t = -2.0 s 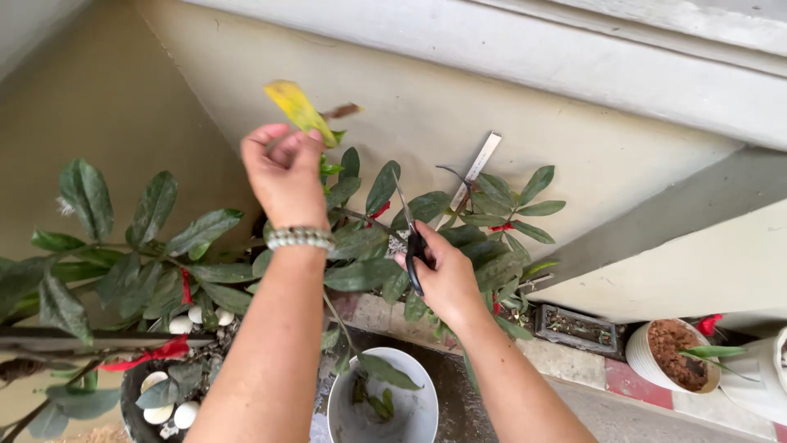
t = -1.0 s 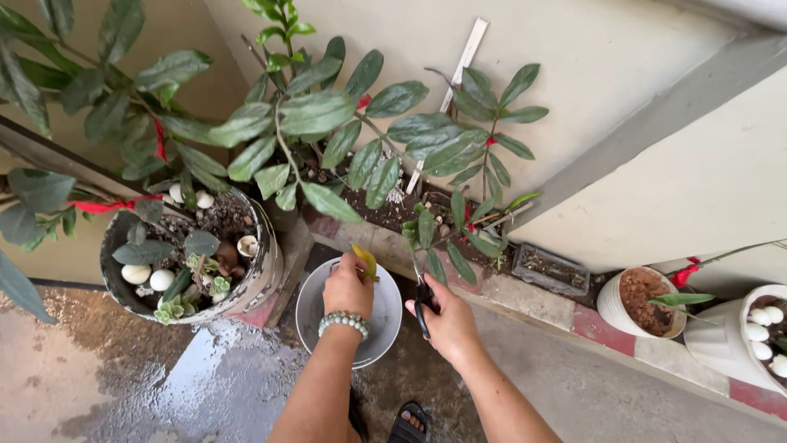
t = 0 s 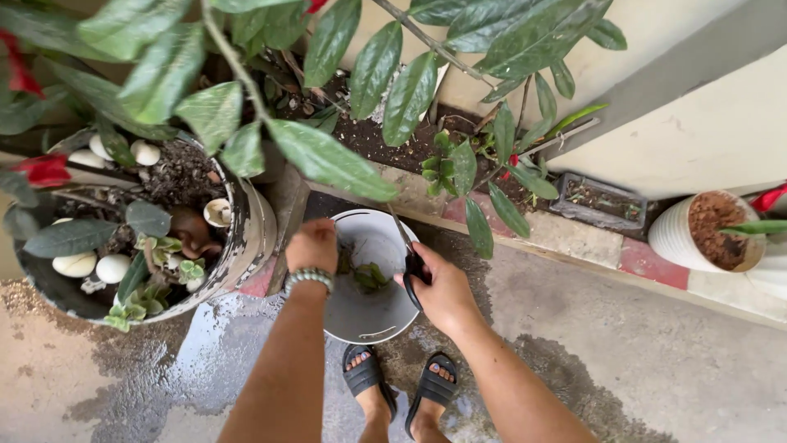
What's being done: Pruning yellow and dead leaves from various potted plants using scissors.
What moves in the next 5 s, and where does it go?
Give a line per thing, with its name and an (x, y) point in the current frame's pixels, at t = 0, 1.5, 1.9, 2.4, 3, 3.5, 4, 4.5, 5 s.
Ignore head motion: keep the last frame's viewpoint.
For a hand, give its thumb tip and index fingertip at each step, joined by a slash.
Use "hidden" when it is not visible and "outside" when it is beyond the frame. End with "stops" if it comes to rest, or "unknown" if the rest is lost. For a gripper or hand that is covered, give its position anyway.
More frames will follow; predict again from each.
black-handled scissors: (412, 261) (341, 38) (324, 27) outside hidden hidden (360, 11) (358, 5) outside
left hand: (328, 228)/(330, 226) outside outside (345, 10)/(340, 8) outside outside outside outside outside
right hand: (400, 278)/(416, 244) (326, 36)/(328, 12) (335, 22)/(341, 1) outside (348, 10)/(362, 24) (353, 63)/(366, 47) (359, 49)/(371, 28) (353, 42)/(370, 18) (379, 42)/(377, 27)

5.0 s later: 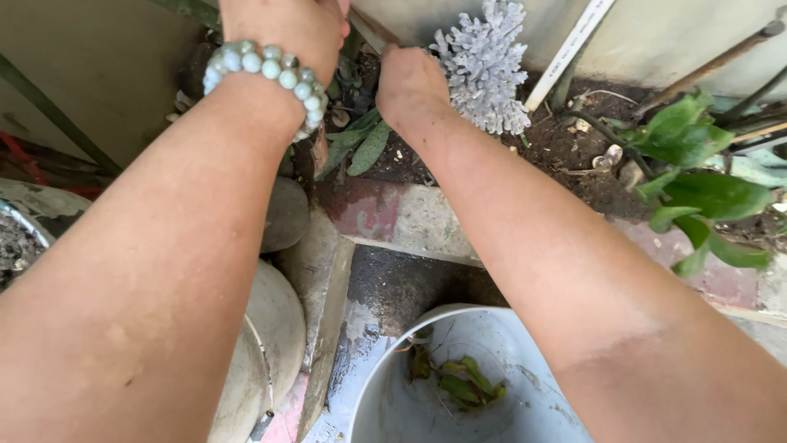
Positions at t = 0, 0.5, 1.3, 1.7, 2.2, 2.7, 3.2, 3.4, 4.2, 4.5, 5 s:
black-handled scissors: (374, 34) (425, 180) outside outside outside outside outside (766, 398) outside outside outside
bunch of dry brown twigs and leaves: (325, 32) (273, 97) outside outside hidden hidden hidden hidden hidden hidden hidden
left hand: outside/(335, 11) (296, 121)/(270, 88) outside outside outside outside/(622, 399) (607, 277)/(577, 254) (607, 226)/(580, 207) (560, 143)/(540, 130) (592, 127)/(566, 78) (551, 140)/(517, 92)
right hand: (404, 90)/(396, 68) (418, 205)/(429, 170) outside outside outside outside outside/(774, 427) outside/(732, 345) (786, 351)/(754, 245) (786, 361)/(765, 237) outside/(770, 216)

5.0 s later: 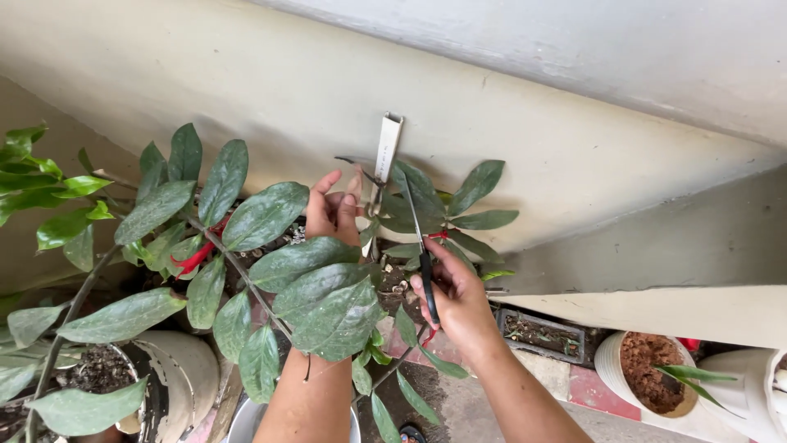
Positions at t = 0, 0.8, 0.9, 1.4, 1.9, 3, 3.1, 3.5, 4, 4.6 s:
black-handled scissors: (424, 258) (432, 298) (432, 298) (404, 289) (403, 241) (454, 260) (461, 259) (454, 275) (415, 237) (412, 234)
yellow-green leaf with dry stem: hidden (347, 200) (347, 195) (331, 186) (358, 206) (372, 162) (379, 165) hidden hidden hidden
left hand: (351, 199)/(336, 177) (369, 225)/(367, 201) (373, 224)/(372, 196) (349, 210)/(349, 202) (350, 201)/(347, 196) (385, 187)/(392, 169) (385, 192)/(392, 176) (399, 198)/(404, 183) (376, 221)/(378, 211) (367, 240)/(367, 232)
right hand: (413, 283)/(424, 240) (423, 320)/(432, 284) (423, 318)/(429, 283) (397, 299)/(396, 276) (397, 244)/(392, 233) (444, 273)/(447, 239) (451, 272)/(454, 239) (443, 293)/(447, 259) (399, 255)/(414, 223) (398, 246)/(414, 218)

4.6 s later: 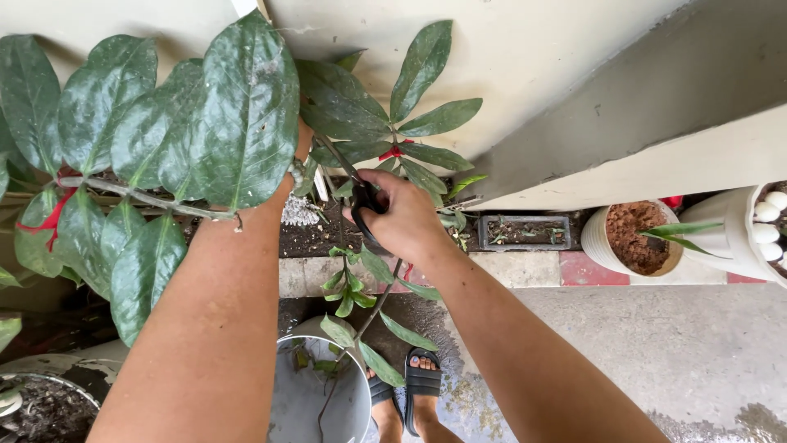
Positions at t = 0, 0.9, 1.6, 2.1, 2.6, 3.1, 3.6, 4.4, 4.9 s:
black-handled scissors: (362, 193) (383, 246) (397, 347) outside outside outside outside outside outside
light grey plastic bucket: (317, 391) (317, 391) (317, 391) (317, 391) (317, 391) (317, 391) (317, 391) (345, 401) (395, 399)
yellow-green leaf with dry stem: hidden (309, 179) (324, 301) (325, 406) outside (348, 345) stops
left hand: (321, 212)/(319, 203) (327, 175)/(320, 169) (335, 327)/(324, 320) (334, 442)/(326, 437) outside outside outside outside outside
right hand: (347, 212)/(361, 174) (371, 266)/(384, 224) (384, 370)/(398, 323) outside/(394, 424) outside outside outside outside outside

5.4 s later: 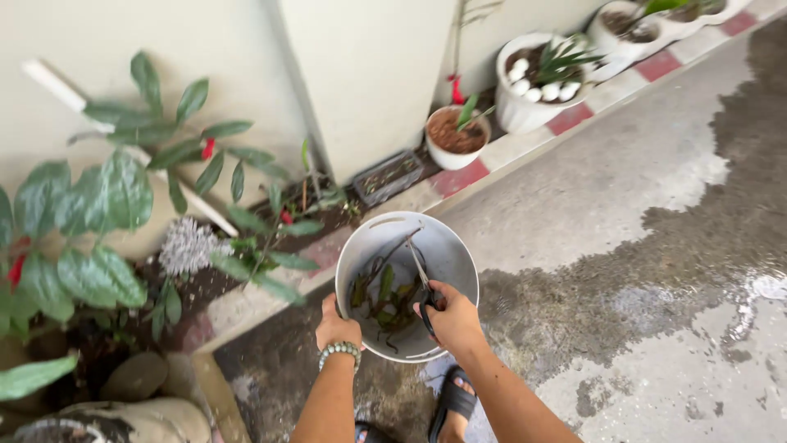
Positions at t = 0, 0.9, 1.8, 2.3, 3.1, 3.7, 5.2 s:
black-handled scissors: (427, 293) (543, 200) (558, 183) (538, 194) (521, 204) (509, 195) (477, 92)
light grey plastic bucket: (407, 287) (501, 200) (528, 191) (523, 198) (511, 213) (508, 193) (508, 193)
left hand: (346, 324)/(335, 293) (446, 213)/(431, 192) (478, 199)/(468, 180) (471, 199)/(470, 181) (458, 213)/(459, 198) (452, 206)/(446, 189) (430, 72)/(420, 55)
right hand: (416, 307)/(429, 285) (534, 205)/(544, 193) (549, 185)/(559, 181) (530, 194)/(541, 193) (515, 205)/(523, 204) (503, 197)/(510, 194) (470, 96)/(479, 86)

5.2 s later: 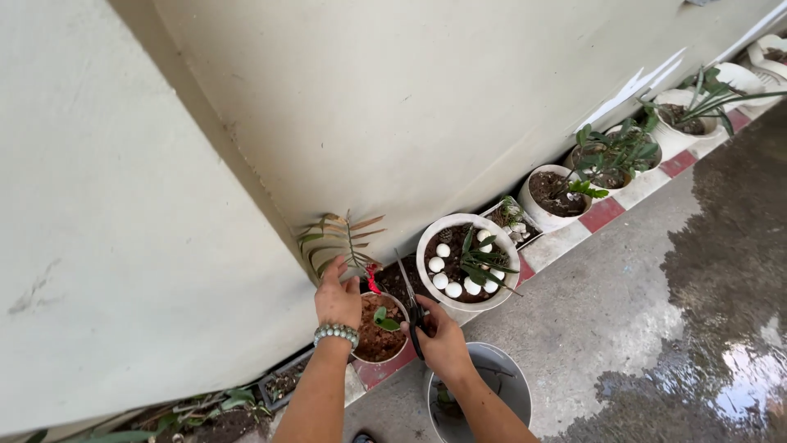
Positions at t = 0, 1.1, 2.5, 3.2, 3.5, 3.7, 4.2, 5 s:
black-handled scissors: (414, 313) (363, 253) (364, 254) (362, 254) (359, 251) (358, 251) (359, 252) (389, 250)
withered palm frond: (344, 237) (305, 192) (374, 205) (369, 201) (368, 201) (368, 201) (370, 200) (315, 174)
left hand: (354, 279)/(341, 256) (362, 195)/(360, 195) (368, 183)/(368, 184) (358, 189)/(359, 191) (360, 190)/(361, 193) (360, 190)/(362, 192) (366, 189)/(366, 192) (384, 180)/(379, 188)
right hand: (404, 324)/(417, 298) (351, 261)/(365, 242) (353, 264)/(366, 239) (349, 265)/(361, 242) (347, 262)/(360, 237) (347, 261)/(360, 237) (346, 262)/(358, 237) (376, 255)/(390, 242)

